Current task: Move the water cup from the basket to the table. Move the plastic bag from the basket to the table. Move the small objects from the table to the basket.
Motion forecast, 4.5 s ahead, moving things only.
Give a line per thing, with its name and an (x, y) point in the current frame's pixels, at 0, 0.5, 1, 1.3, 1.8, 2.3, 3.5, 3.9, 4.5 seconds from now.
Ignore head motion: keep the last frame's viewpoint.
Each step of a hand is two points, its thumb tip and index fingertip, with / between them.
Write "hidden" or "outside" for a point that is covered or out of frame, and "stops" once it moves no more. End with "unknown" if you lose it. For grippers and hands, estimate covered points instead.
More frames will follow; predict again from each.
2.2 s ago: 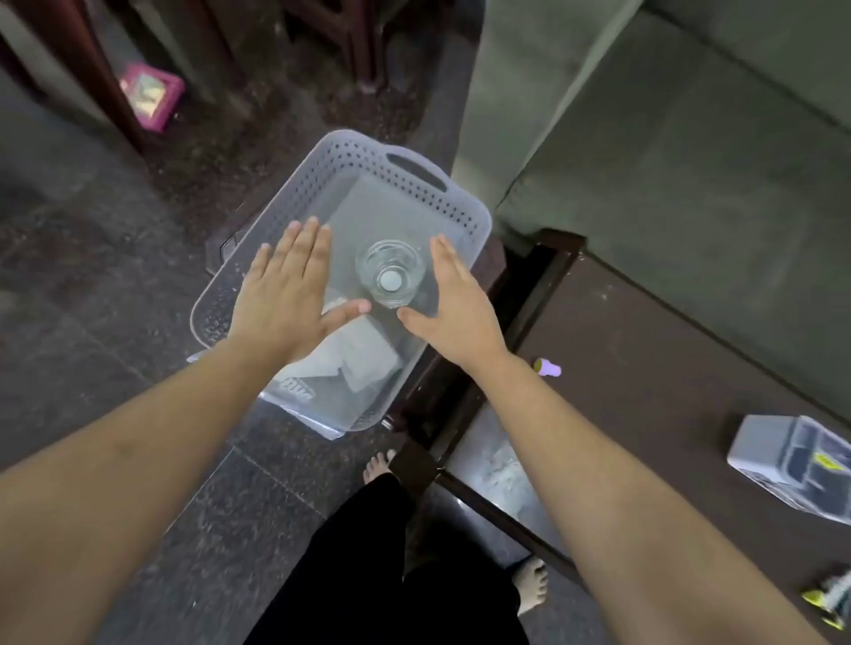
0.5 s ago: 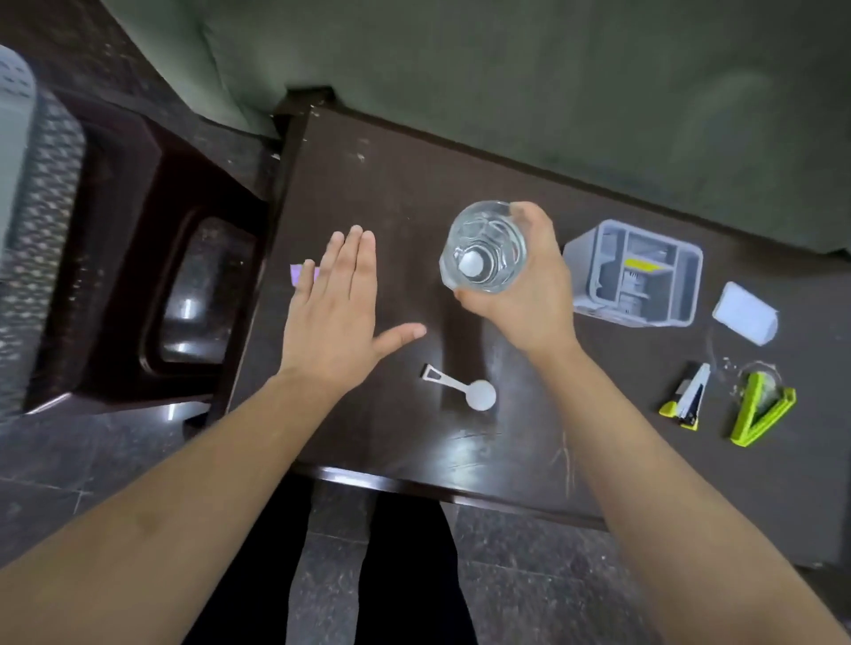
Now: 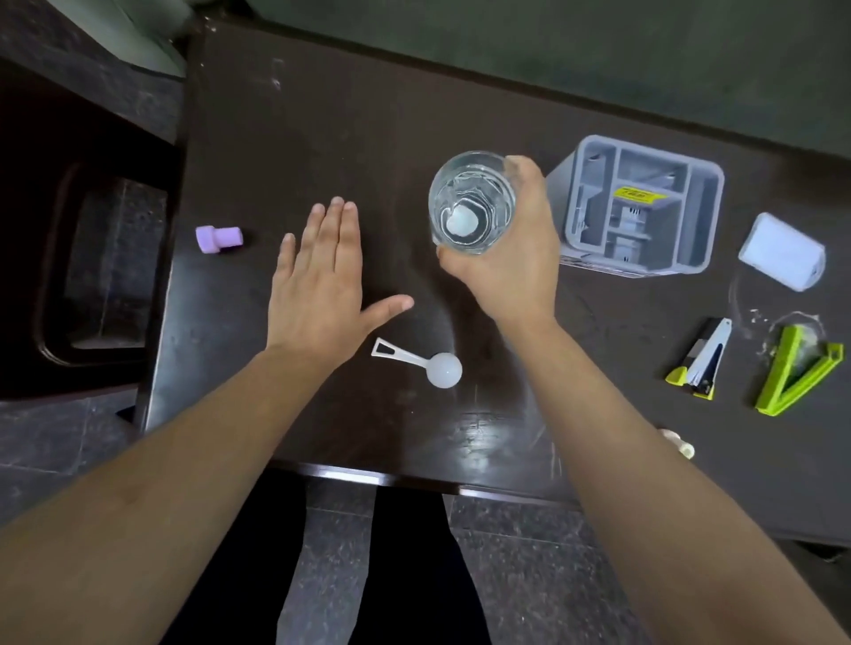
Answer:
clear zip bag with blue seal: outside outside outside outside outside outside (308, 395) (320, 376) (320, 376)
small purple stamp: (218, 238) (218, 238) (218, 238) (218, 238) (218, 238) (218, 238) (218, 238) (251, 247) (318, 265)
left hand: (409, 295)/(342, 202) (375, 304)/(309, 209) (11, 260)/outside outside outside outside (344, 317)/(343, 299) (250, 263)/(246, 210) (345, 276)/(336, 259)
right hand: (442, 248)/(500, 165) (441, 254)/(531, 159) (106, 230)/(100, 127) outside outside outside (468, 355)/(494, 304) (449, 349)/(480, 299) (473, 373)/(477, 317)

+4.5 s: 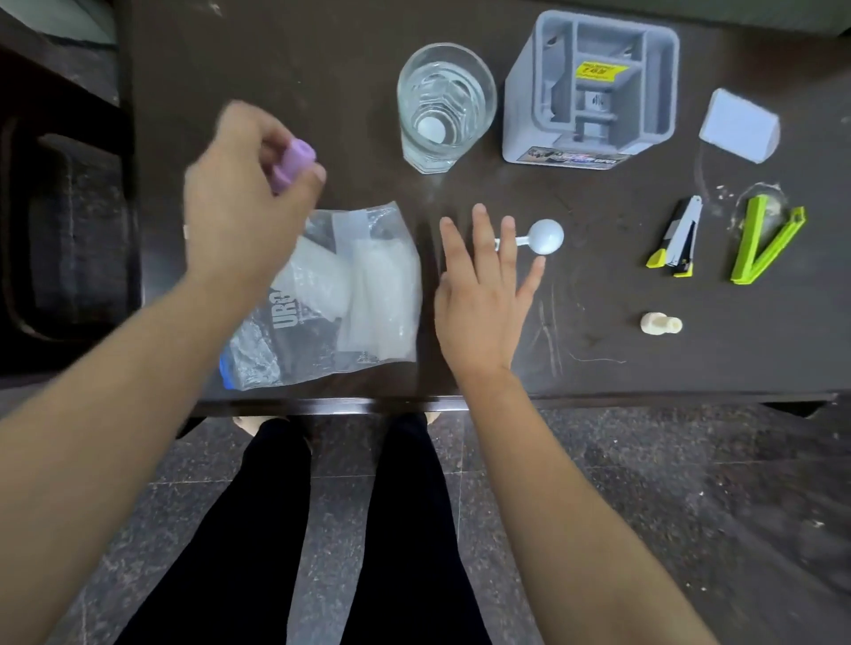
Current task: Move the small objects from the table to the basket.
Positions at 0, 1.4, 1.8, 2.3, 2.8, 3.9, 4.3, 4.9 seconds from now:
small purple stamp: (293, 164) (460, 282) (391, 271) outside hidden outside outside outside
small cream stamp: (660, 323) hidden hidden outside outside outside outside outside
white measuring spoon: (532, 239) (492, 265) (429, 239) outside outside outside stops
left hand: (322, 175)/(310, 157) (485, 269)/(476, 288) (413, 252)/(418, 275) outside outside outside outside outside
right hand: (464, 281)/(459, 223) (641, 328)/(654, 299) (543, 280)/(530, 241) outside outside outside outside (98, 77)/(39, 36)

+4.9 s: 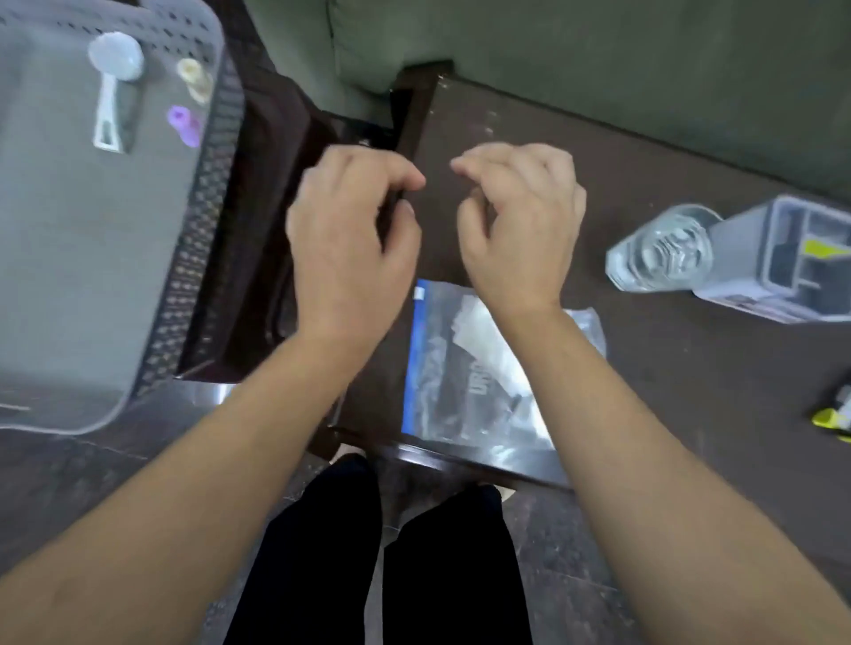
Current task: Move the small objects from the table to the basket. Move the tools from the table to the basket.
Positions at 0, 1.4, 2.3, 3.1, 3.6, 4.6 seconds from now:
grey and yellow stapler: hidden (848, 378) (797, 396) (495, 328) outside outside
lime green sealing clip: hidden outside outside (596, 378) (184, 162) (52, 146)
white card holder: outside outside outside (578, 329) (123, 110) (37, 156)
left hand: (395, 204)/(408, 179) (837, 424)/outside (768, 423)/(787, 373) (480, 360)/(473, 281) outside outside
right hand: (483, 199)/(455, 166) outside outside (539, 345)/(593, 312) (179, 181)/(220, 94) outside/(25, 172)

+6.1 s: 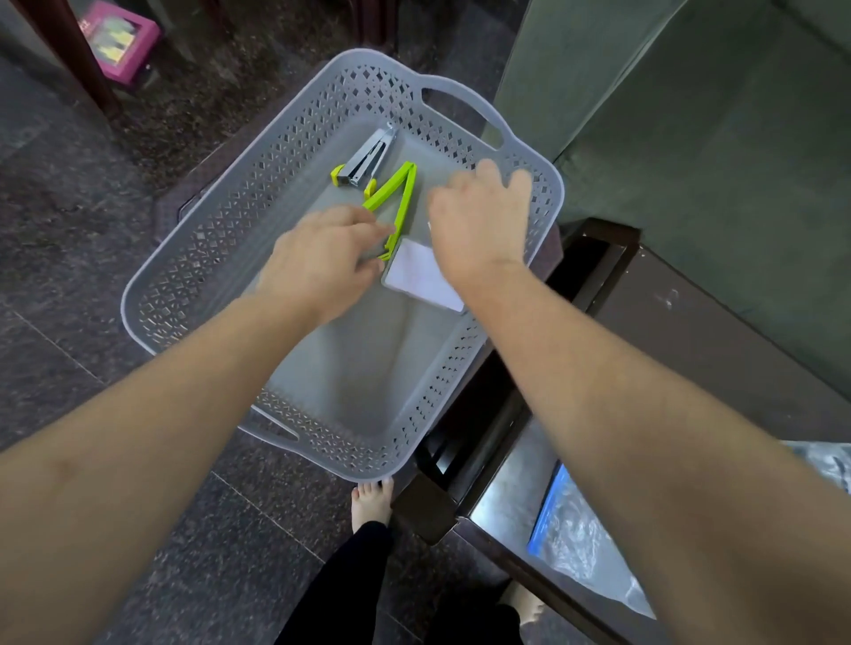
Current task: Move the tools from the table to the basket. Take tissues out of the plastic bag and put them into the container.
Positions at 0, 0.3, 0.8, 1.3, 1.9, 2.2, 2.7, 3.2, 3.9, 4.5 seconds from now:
clear zip bag with blue seal: (585, 539) (585, 539) (585, 539) (585, 539) (585, 539) (585, 539) (585, 539) (585, 539) (585, 539) (753, 599)
small cream stamp: (495, 200) (495, 200) (495, 200) (495, 200) (440, 212) (491, 203) (502, 219) (500, 218) (517, 213) (517, 213)
white measuring spoon: (439, 192) (439, 192) (439, 192) (439, 192) (439, 192) (439, 192) (439, 192) (456, 179) (456, 194) (456, 194)
lime green sealing clip: (395, 202) (392, 195) (383, 178) (382, 168) stops
left hand: (373, 255)/(386, 219) (373, 242)/(372, 211) (358, 228)/(366, 212) (373, 223)/(405, 193) (399, 235)/(414, 211) (403, 235)/(422, 214) (401, 218)/(420, 191) (440, 234)/(439, 190) (431, 243)/(425, 233) (626, 503)/(606, 454)
right hand: (458, 211)/(443, 204) (459, 209)/(446, 208) (407, 197)/(406, 196) (486, 173)/(484, 170) (444, 202)/(443, 194) (504, 197)/(496, 177) (520, 196)/(506, 178) (513, 195)/(500, 178) (584, 228)/(548, 202) (742, 555)/(735, 510)

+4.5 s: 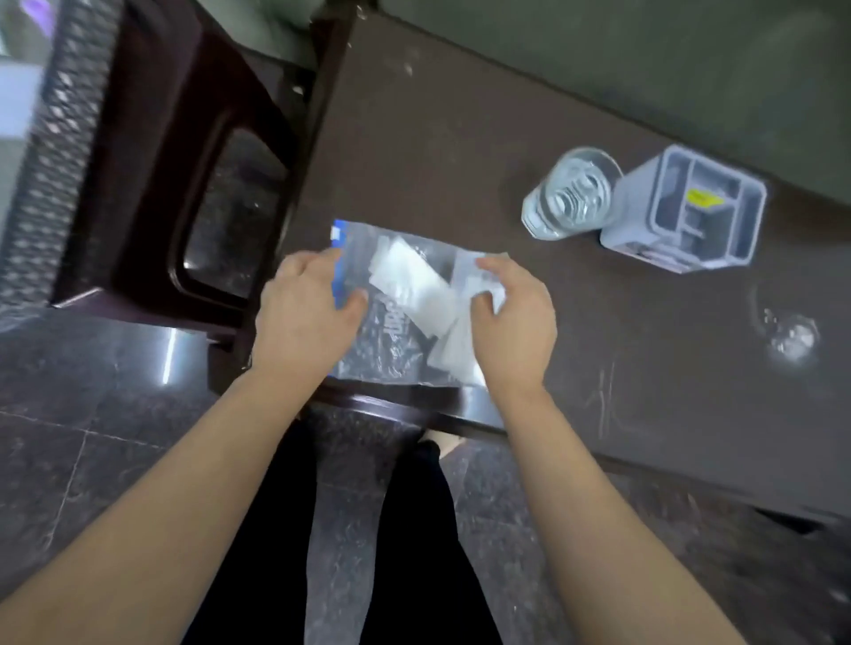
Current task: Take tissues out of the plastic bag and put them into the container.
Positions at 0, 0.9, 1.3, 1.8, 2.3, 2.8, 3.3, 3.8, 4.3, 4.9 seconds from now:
clear zip bag with blue seal: (410, 313) (460, 325) (602, 360) (748, 365) outside hidden hidden hidden hidden hidden
left hand: (359, 287)/(340, 249) (421, 305)/(421, 288) (573, 328)/(624, 299) (726, 351)/(738, 333) outside unknown
right hand: (489, 296)/(479, 257) (498, 413)/(522, 383) (631, 344)/(685, 272) (814, 352)/(819, 329) outside unknown

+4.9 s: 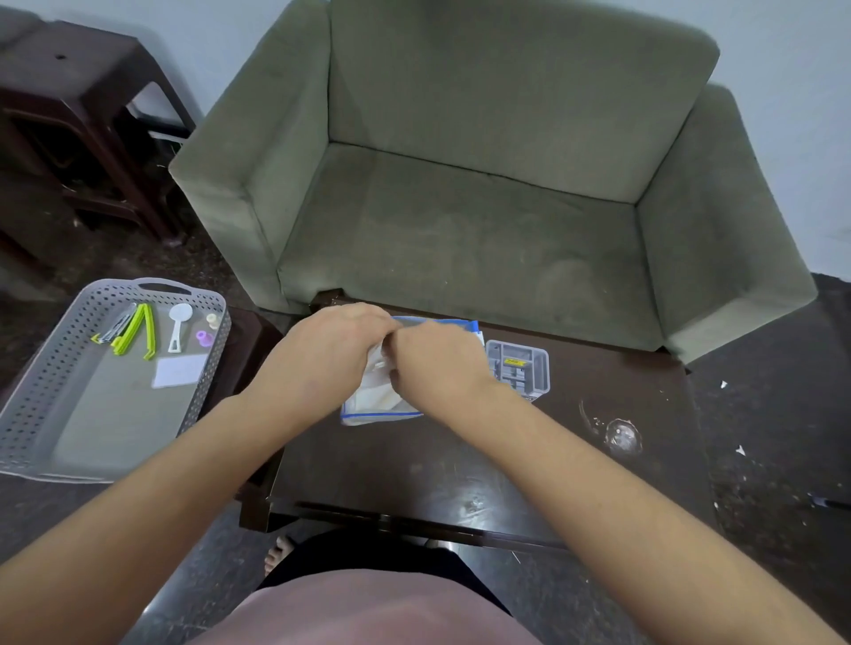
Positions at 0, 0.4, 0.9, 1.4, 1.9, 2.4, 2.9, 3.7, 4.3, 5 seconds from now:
clear zip bag with blue seal: (379, 392) (364, 390) (400, 415) (398, 482) stops
bunch of white tissues: (378, 366) (424, 316) (471, 366) (466, 411) (451, 394) (444, 399) (437, 384) (448, 398) (486, 392) (490, 423)
left hand: (351, 344)/(390, 335) (363, 349)/(355, 368) (364, 416)/(376, 392) (450, 400)/(457, 397) (431, 390)/(436, 391) (415, 384)/(416, 372) (403, 380)/(410, 361) (442, 387)/(438, 378) (482, 402)/(482, 393) (478, 432)/(482, 411)
right hand: (413, 355)/(399, 356) (452, 331)/(463, 341) (485, 385)/(488, 386) (477, 417)/(485, 417) (451, 396)/(457, 384) (463, 389)/(461, 387) (497, 359)/(475, 364) (472, 398)/(463, 371) (492, 399)/(493, 389) (492, 435)/(493, 421)

